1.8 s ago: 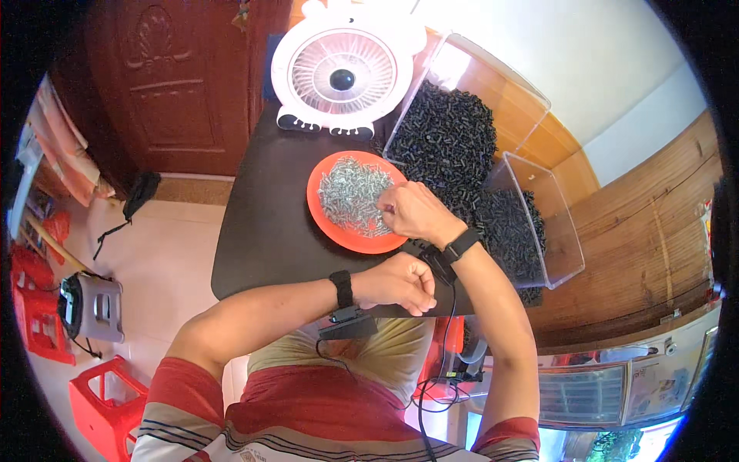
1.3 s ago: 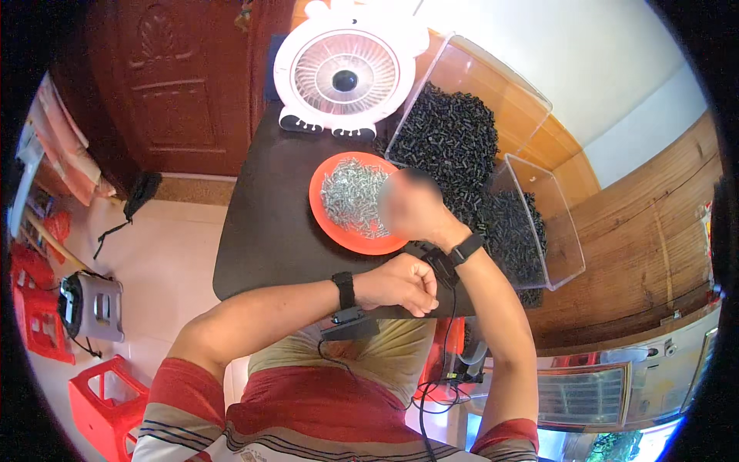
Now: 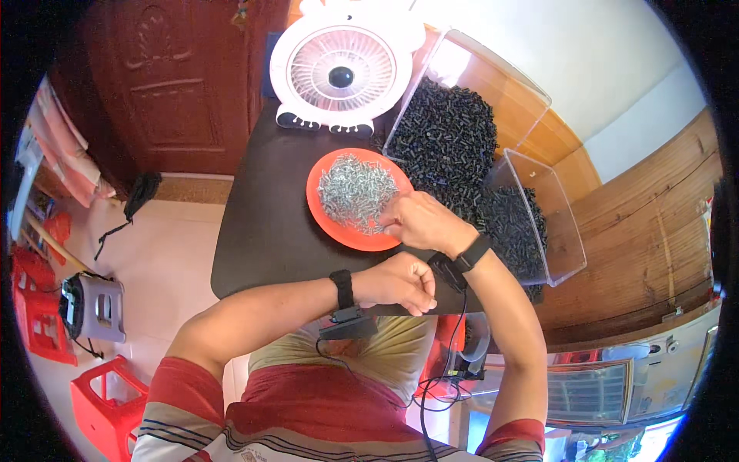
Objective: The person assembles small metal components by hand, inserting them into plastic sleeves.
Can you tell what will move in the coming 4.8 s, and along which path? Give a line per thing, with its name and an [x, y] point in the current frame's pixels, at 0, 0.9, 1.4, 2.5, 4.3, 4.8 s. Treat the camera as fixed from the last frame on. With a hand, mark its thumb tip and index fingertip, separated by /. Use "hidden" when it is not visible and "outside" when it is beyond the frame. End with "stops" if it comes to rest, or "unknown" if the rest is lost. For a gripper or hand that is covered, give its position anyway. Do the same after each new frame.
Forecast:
small silver metal pin: hidden hidden [383, 216] [437, 289] [433, 276] [433, 276]
left hand: [434, 306]/[428, 298] [433, 305]/[428, 299] [432, 305]/[427, 296] [433, 282]/[424, 275] [429, 277]/[418, 271] [430, 278]/[418, 271]
right hand: [395, 228]/[388, 223] [395, 224]/[383, 217] [391, 215]/[390, 210] [440, 285]/[439, 282] [452, 247]/[446, 242] [457, 253]/[458, 248]

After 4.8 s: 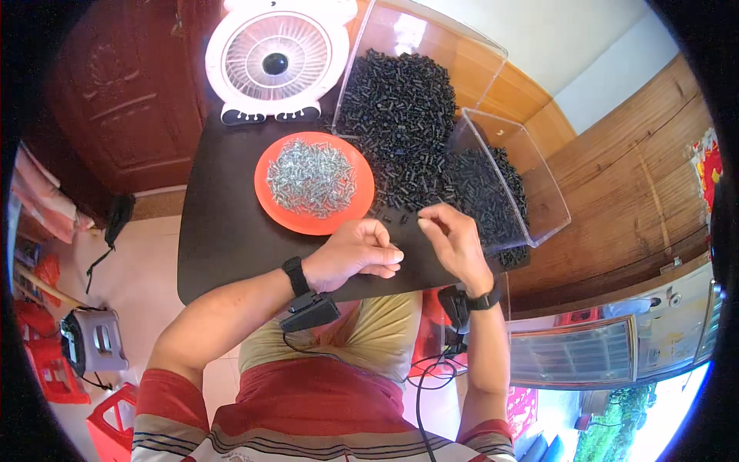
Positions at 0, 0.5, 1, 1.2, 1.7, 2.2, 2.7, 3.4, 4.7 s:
black plastic sleeve: [418, 216] [408, 257] [404, 269] [404, 272] [405, 268] [405, 255] [400, 246] [428, 252] hidden
left hand: [397, 254]/[384, 248] [398, 255]/[387, 248] [399, 270]/[386, 259] [401, 267]/[386, 257] [401, 263]/[381, 254] [397, 256]/[378, 248] [394, 251]/[376, 244] [398, 253]/[386, 250] [400, 256]/[389, 257]
right hand: [425, 224]/[425, 218] [410, 260]/[411, 255] [409, 266]/[402, 267] [409, 264]/[402, 266] [411, 261]/[405, 261] [403, 265]/[407, 251] [393, 264]/[407, 245] [425, 258]/[440, 240] [379, 213]/[383, 203]

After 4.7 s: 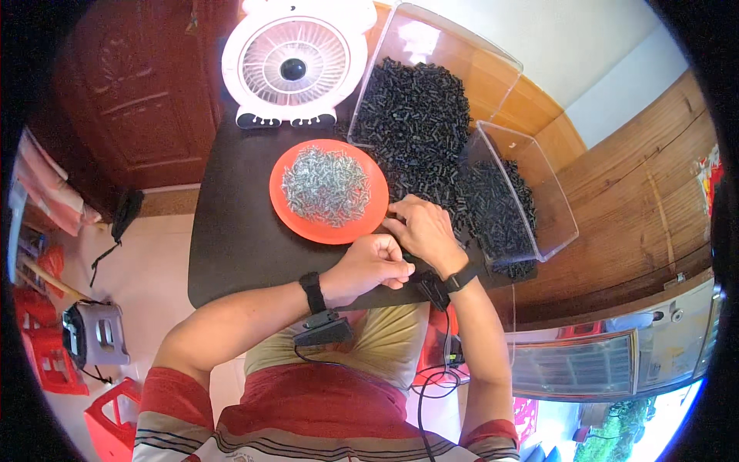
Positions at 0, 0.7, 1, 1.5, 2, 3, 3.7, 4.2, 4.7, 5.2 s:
black plastic sleeve: hidden hidden hidden hidden hidden hidden [417, 203] [415, 254] [415, 258] [415, 264]
left hand: [411, 267]/[400, 267] [412, 265]/[400, 263] [412, 264]/[399, 262] [409, 257]/[397, 257] [410, 258]/[398, 257] [411, 258]/[399, 257] [410, 253]/[402, 254] [407, 249]/[411, 253] [410, 256]/[410, 252] [411, 262]/[408, 253]
right hand: [391, 223]/[395, 213] [408, 220]/[409, 216] [409, 220]/[409, 213] [423, 217]/[424, 212] [409, 193]/[410, 179] [406, 214]/[408, 204] [424, 212]/[424, 202] [413, 258]/[414, 254] [413, 267]/[416, 259] [412, 276]/[414, 260]

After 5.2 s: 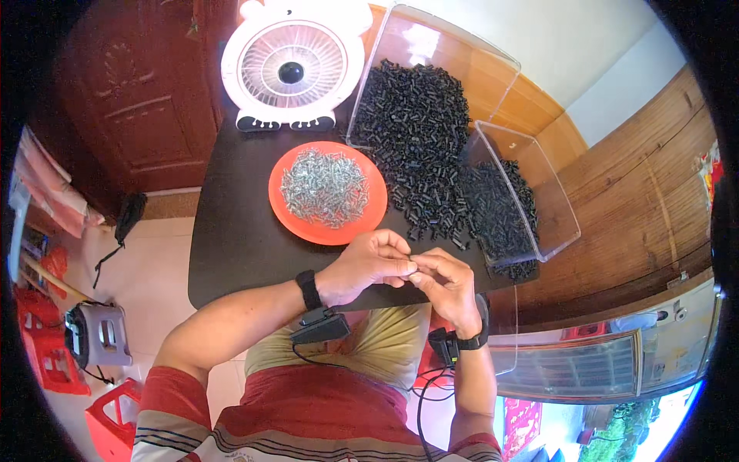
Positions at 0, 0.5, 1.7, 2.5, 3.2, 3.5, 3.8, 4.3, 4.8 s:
small silver metal pin: hidden hidden hidden hidden hidden hidden hidden [360, 194] [424, 261]
left hand: [409, 263]/[407, 253] [411, 270]/[410, 260] [413, 289]/[410, 285] [413, 286]/[410, 281] [414, 295]/[409, 290] [412, 296]/[408, 290] [413, 294]/[410, 290] [413, 288]/[410, 283] [413, 274]/[414, 268]
right hand: [411, 277]/[412, 261] [419, 277]/[419, 268] [376, 190]/[373, 186] [365, 197]/[365, 192] [361, 217]/[360, 207] [361, 210]/[356, 203] [364, 203]/[354, 200] [366, 199]/[365, 193] [427, 262]/[427, 259]

